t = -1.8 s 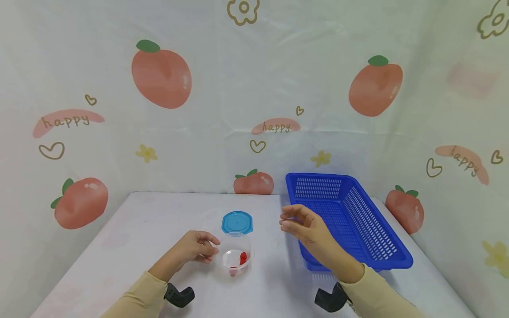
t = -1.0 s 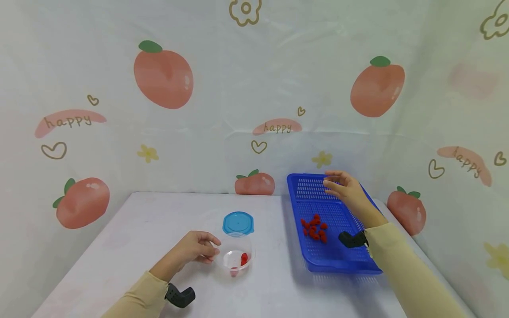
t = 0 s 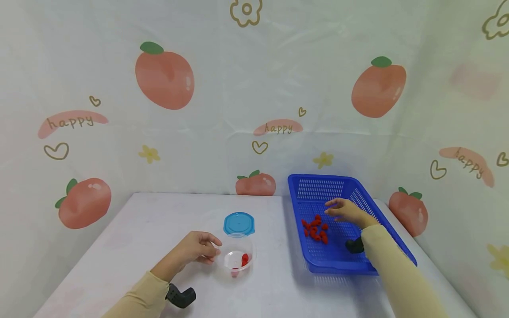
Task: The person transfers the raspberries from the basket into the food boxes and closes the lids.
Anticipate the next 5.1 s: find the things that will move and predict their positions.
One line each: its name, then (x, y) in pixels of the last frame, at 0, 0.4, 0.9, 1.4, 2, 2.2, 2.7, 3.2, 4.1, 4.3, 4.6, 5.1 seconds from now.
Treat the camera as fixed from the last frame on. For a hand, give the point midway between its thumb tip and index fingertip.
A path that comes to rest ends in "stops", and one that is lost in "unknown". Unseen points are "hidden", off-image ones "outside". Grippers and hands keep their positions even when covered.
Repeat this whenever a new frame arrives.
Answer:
red raspberry: (325, 227) (325, 227) (325, 227) (326, 227) (325, 217) (321, 208) (321, 188) (299, 196) (261, 238) (257, 242) (252, 244) (249, 247)
right hand: (325, 211) (324, 216) (326, 228) (326, 231) (324, 222) (320, 211) (319, 191) (298, 198) (259, 240) (254, 244) (248, 248) (246, 251)

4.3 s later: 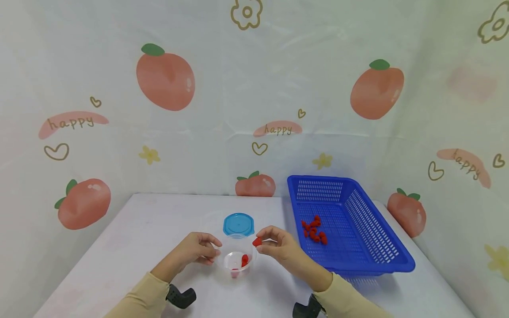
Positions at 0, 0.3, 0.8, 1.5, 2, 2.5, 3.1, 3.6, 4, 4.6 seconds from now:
red raspberry: (257, 242) (252, 245) (249, 248) (248, 249) (227, 265) stops
right hand: (254, 244) (248, 248) (246, 251) (245, 251) (245, 252) (245, 251) (245, 251) (251, 251) (274, 228) (317, 183)

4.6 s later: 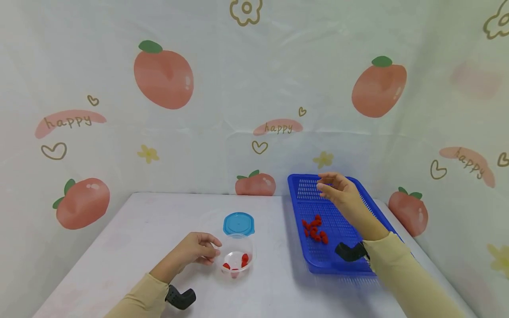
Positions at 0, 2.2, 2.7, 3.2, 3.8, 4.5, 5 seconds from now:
red raspberry: (318, 218) (318, 219) (319, 219) (322, 199) (322, 178) (305, 179) (284, 198)
right hand: (318, 182) (317, 224) (317, 225) (318, 202) (321, 177) (306, 181) (283, 200)

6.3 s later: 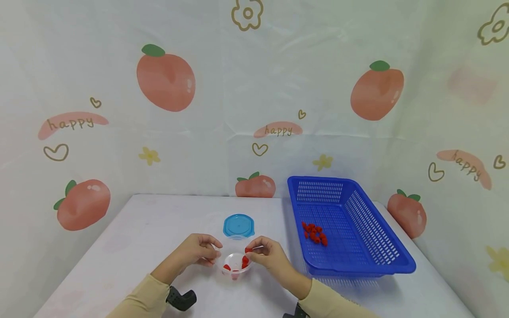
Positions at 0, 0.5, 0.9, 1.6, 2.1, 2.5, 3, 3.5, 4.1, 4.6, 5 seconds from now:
red raspberry: (248, 250) (248, 252) (248, 251) (230, 261) stops
right hand: (244, 254) (243, 255) (243, 254) (243, 254) (243, 255) (251, 251) (287, 213) (324, 176) (328, 187) (318, 205) (317, 217)

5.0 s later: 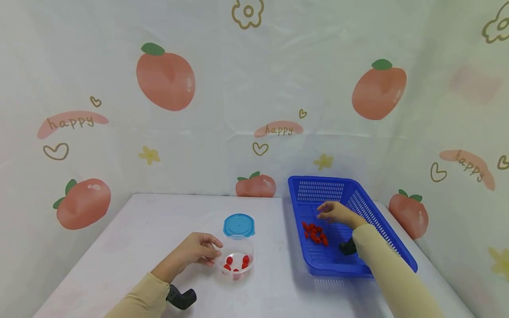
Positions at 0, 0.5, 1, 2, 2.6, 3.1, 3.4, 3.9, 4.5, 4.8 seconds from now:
red raspberry: (320, 230) (320, 230) (319, 228) (321, 226) (322, 209) (324, 194) (319, 191) (303, 196) (280, 212) (268, 223)
right hand: (317, 217) (318, 229) (319, 233) (321, 230) (319, 213) (322, 196) (316, 193) (300, 199) (276, 214) (264, 224)

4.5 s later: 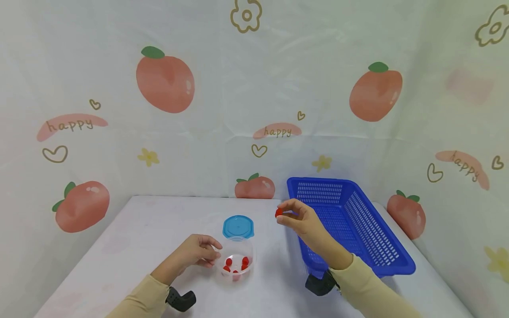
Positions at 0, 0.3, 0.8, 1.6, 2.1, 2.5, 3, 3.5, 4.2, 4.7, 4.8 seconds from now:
red raspberry: (279, 213) (268, 223) (254, 241) (250, 249) (249, 250) (249, 249) (235, 255) stops
right hand: (275, 215) (263, 225) (248, 243) (245, 251) (244, 252) (244, 251) (244, 252) (245, 249) (268, 228) (307, 192) (311, 192)

